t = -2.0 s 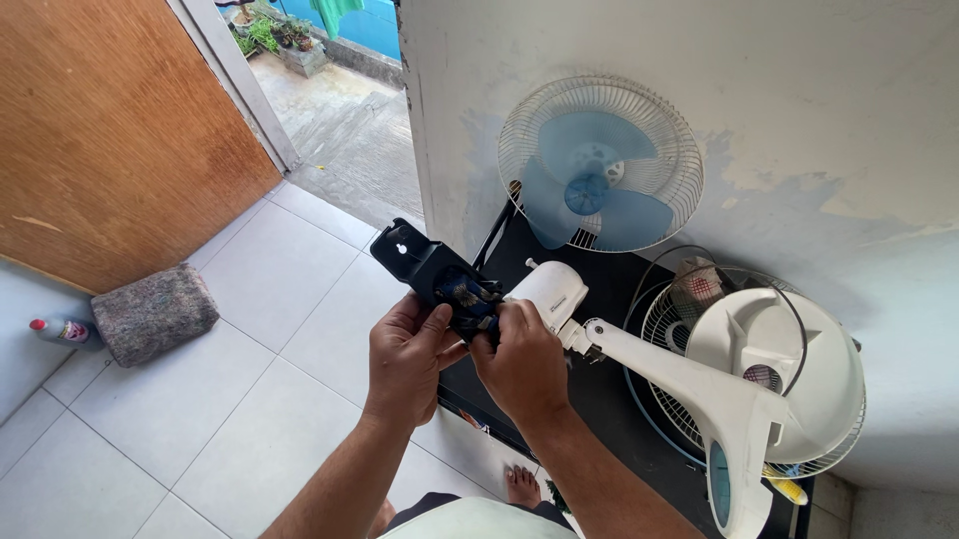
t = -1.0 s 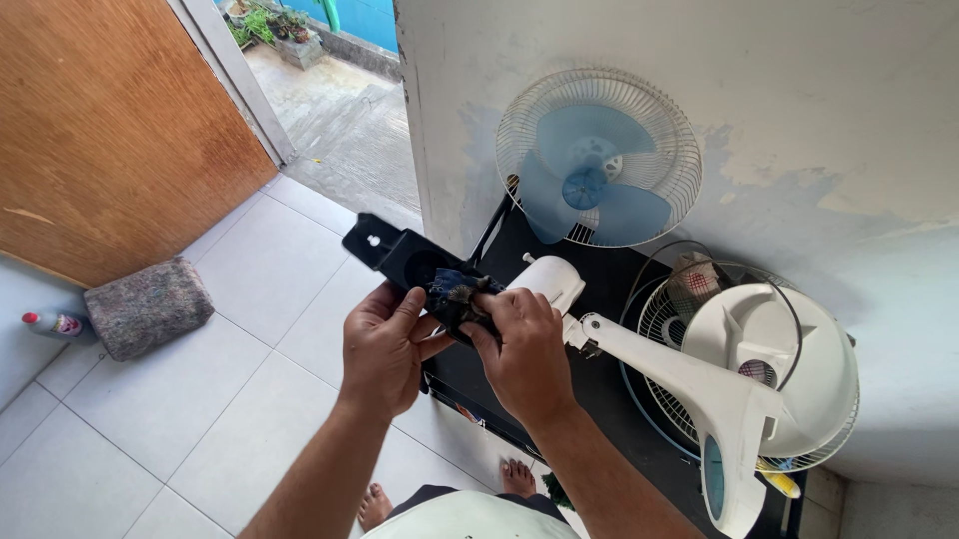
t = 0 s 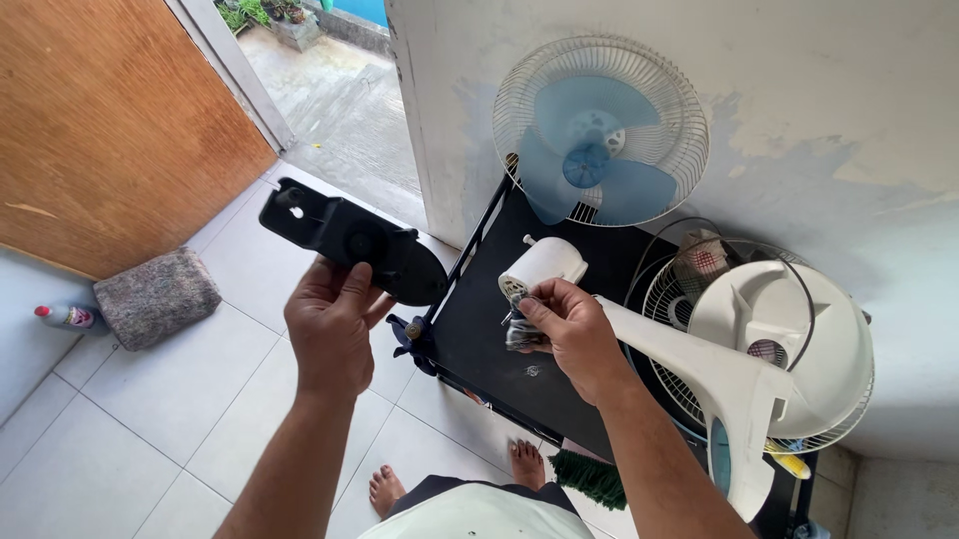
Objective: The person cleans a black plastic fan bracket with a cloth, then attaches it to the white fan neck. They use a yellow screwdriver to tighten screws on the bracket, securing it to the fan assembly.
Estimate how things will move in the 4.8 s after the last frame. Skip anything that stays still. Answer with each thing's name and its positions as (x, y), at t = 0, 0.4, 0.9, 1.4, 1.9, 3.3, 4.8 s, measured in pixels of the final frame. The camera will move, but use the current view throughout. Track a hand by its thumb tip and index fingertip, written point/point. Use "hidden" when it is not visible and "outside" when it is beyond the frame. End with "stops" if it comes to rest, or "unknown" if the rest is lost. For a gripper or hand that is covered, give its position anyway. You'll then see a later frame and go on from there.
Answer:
black plastic fan bracket: (355, 243) (382, 265) (512, 356) (704, 529) outside (856, 439) (825, 423)
blue and grey cleaning cloth: (526, 328) (480, 279) (472, 302) stops
left hand: (364, 263)/(367, 248) (388, 288)/(390, 273) (497, 359)/(500, 350) (696, 499)/(706, 477) (760, 526)/(746, 500) (760, 427)/(730, 436) (761, 425)/(750, 439)
right hand: (525, 300)/(521, 305) (480, 346)/(482, 305) (566, 399)/(561, 386) outside/(686, 534) outside (870, 459)/(814, 453) (826, 439)/(794, 443)

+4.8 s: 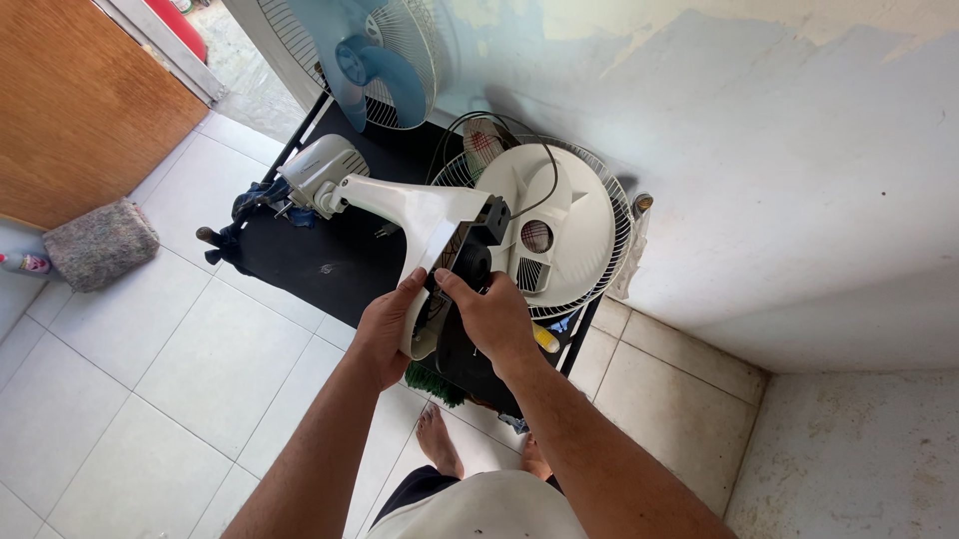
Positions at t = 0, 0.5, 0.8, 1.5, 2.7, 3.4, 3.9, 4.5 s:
black plastic fan bracket: (474, 266) (475, 267) (471, 268) (466, 269) (369, 255) (281, 244) (260, 245) (253, 247)
white fan neck with motor: (417, 219) (418, 217) (415, 215) (418, 214) (344, 200) (291, 177) (278, 179) (271, 179)
left hand: (416, 271)/(435, 292) (416, 270)/(435, 295) (413, 268)/(434, 291) (416, 266)/(439, 290) (314, 276)/(340, 274) (180, 282)/(188, 258) (275, 288)/(139, 257) (270, 292)/(134, 263)
right hand: (443, 272)/(466, 291) (445, 273)/(463, 298) (439, 275)/(459, 304) (443, 261)/(462, 297) (456, 234)/(461, 167) (368, 180)/(352, 171) (371, 189)/(343, 164) (358, 190)/(337, 169)

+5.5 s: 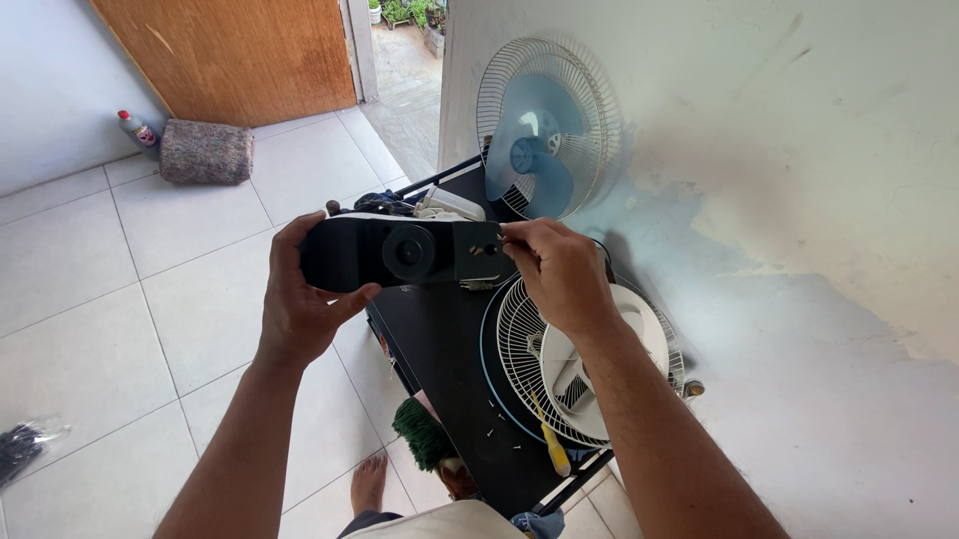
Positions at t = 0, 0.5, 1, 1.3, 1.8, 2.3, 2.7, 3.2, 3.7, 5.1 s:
black plastic fan bracket: (402, 252) (402, 259) (404, 261) (398, 256) (402, 251) (415, 258) (432, 262) stops
left hand: (381, 289)/(323, 217) (385, 294)/(324, 224) (361, 272)/(321, 224) (343, 258)/(314, 219) (341, 248)/(309, 213) (337, 242)/(320, 212) (407, 303)/(361, 212) (406, 306)/(364, 213) (414, 296)/(359, 208) (392, 267)/(356, 219)
right hand: (505, 247)/(501, 232) (513, 249)/(501, 233) (498, 265)/(498, 231) (480, 303)/(486, 235) (478, 301)/(496, 239) (478, 298)/(507, 246) (488, 306)/(521, 253) (489, 311)/(518, 266) (488, 304)/(516, 255) (503, 273)/(512, 232)

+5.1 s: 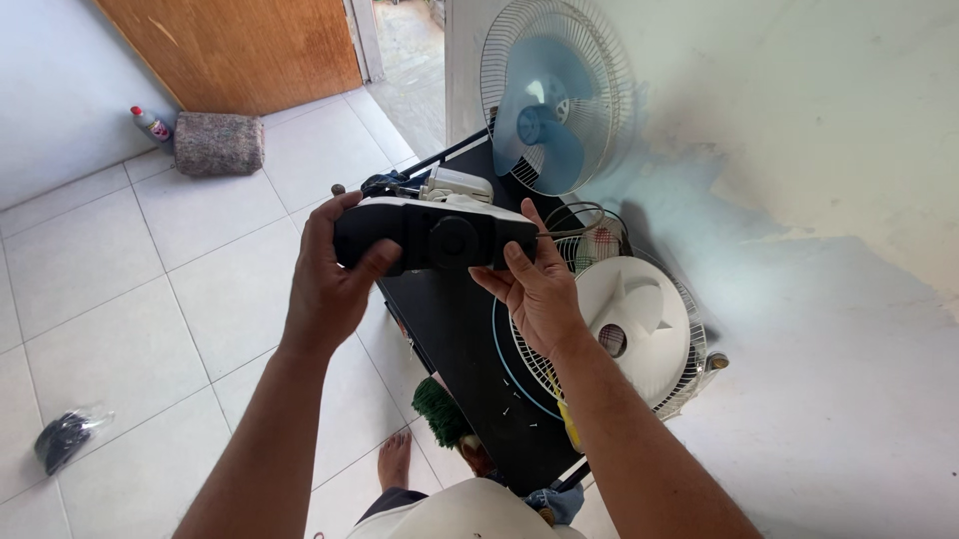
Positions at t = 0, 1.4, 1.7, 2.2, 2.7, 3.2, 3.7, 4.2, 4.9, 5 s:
black plastic fan bracket: (436, 240) (481, 237) (497, 260) (500, 359) (504, 384) stops
white fan neck with motor: (456, 196) (467, 191) (492, 219) (505, 291) (510, 314) (507, 322) stops
yellow screwdriver: (569, 427) (569, 427) (569, 427) (546, 398) (559, 415) (573, 465) (570, 451) (566, 447) (562, 456) (561, 463)
left hand: (396, 242)/(357, 194) (433, 259)/(412, 213) (452, 295)/(437, 262) (457, 388)/(455, 372) (467, 413)/(461, 395) (470, 415)/(457, 396) (445, 397)/(457, 395) (447, 398)/(455, 393) (444, 395)/(455, 388) (450, 399)/(457, 384)
right hand: (512, 244)/(521, 201) (571, 219)/(558, 201) (584, 249)/(571, 247) (530, 426)/(552, 434) (560, 433)/(575, 437) (593, 499)/(595, 493) (593, 476)/(596, 466) (587, 471)/(591, 460) (590, 481)/(591, 470) (589, 491)/(590, 478)

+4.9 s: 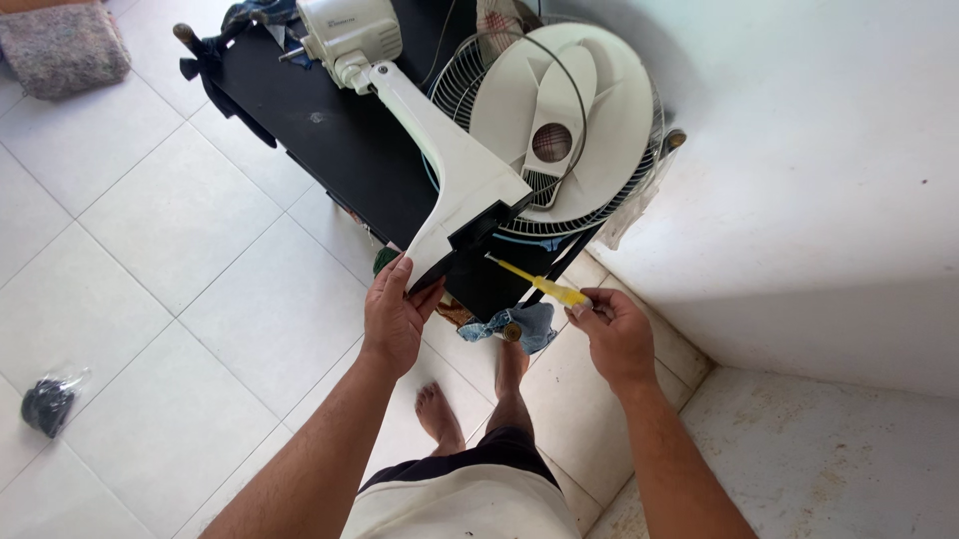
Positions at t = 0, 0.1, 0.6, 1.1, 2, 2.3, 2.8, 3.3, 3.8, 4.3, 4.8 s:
black plastic fan bracket: (470, 237) (469, 237) (483, 201) (470, 166) (453, 137) (457, 133) (458, 129) (455, 128) (454, 124) (461, 119) (466, 113)
white fan neck with motor: (456, 160) (453, 160) (449, 132) (430, 93) (419, 74) (420, 71) (417, 66) (416, 64) (416, 63) (412, 63) (403, 65)
yellow screwdriver: (545, 286) (545, 292) (521, 295) (501, 255) (505, 215) (503, 247) (501, 276) (511, 269) (504, 271) (477, 281) (413, 354)
small metal screw: (487, 256) (481, 258) (434, 264) (402, 234) (378, 196) (376, 199) (384, 197) (380, 193) (375, 191) (380, 192) (371, 213)
left hand: (402, 259)/(418, 252) (411, 261)/(418, 246) (412, 250)/(407, 195) (368, 195)/(391, 167) (330, 172)/(365, 154) (339, 174)/(347, 137) (383, 187)/(347, 134) (366, 188)/(337, 132) (367, 186)/(338, 130) (379, 181)/(350, 124) (390, 179)/(359, 120)
right hand: (580, 303)/(580, 293) (580, 311)/(579, 299) (582, 303)/(572, 291) (565, 249)/(548, 239) (565, 227)/(558, 198) (548, 259)/(555, 226) (535, 284)/(547, 243) (539, 280)/(555, 240) (533, 281)/(548, 237) (529, 301)/(508, 268) (515, 334)/(489, 296)

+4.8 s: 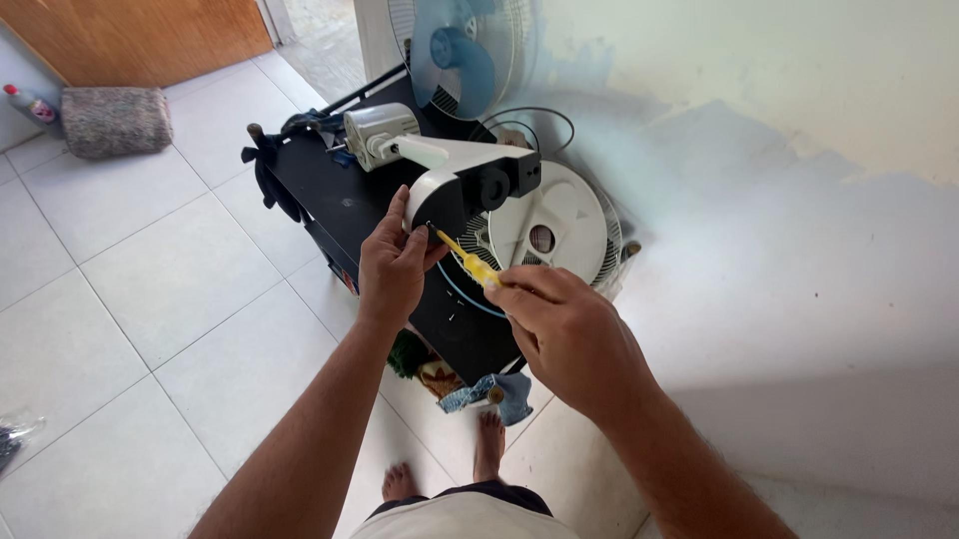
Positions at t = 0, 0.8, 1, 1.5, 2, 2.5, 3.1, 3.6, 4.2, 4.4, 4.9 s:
black plastic fan bracket: (479, 190) (500, 208) (496, 204) (496, 199) (494, 203) (492, 200) (494, 201) (479, 194) (455, 202) (461, 208) (466, 208)
white fan neck with motor: (442, 156) (469, 168) (464, 168) (459, 164) (461, 167) (461, 163) (464, 163) (457, 158) stops
yellow screwdriver: (472, 264) (533, 265) (519, 264) (509, 257) (505, 260) (501, 261) (487, 260) (498, 268) (566, 188) (562, 188) (559, 179)
small metal screw: (430, 226) (482, 250) (467, 246) (459, 236) (460, 241) (461, 239) (460, 240) hidden hidden hidden hidden
left hand: (422, 226)/(405, 187) (448, 249)/(427, 216) (447, 247)/(430, 212) (442, 236)/(432, 202) (437, 240)/(428, 206) (436, 237)/(422, 208) (436, 238)/(424, 207) (413, 227)/(403, 198) (388, 222)/(377, 188) (438, 262)/(401, 186) (438, 266)/(425, 193)
right hand: (507, 319)/(493, 289) (548, 274)/(557, 265) (550, 269)/(559, 280) (528, 261)/(547, 276) (514, 256)/(535, 265) (503, 273)/(531, 267) (496, 285)/(509, 269) (508, 287)/(516, 287) (523, 195)/(534, 200) (517, 199)/(529, 201) (521, 202)/(524, 200)

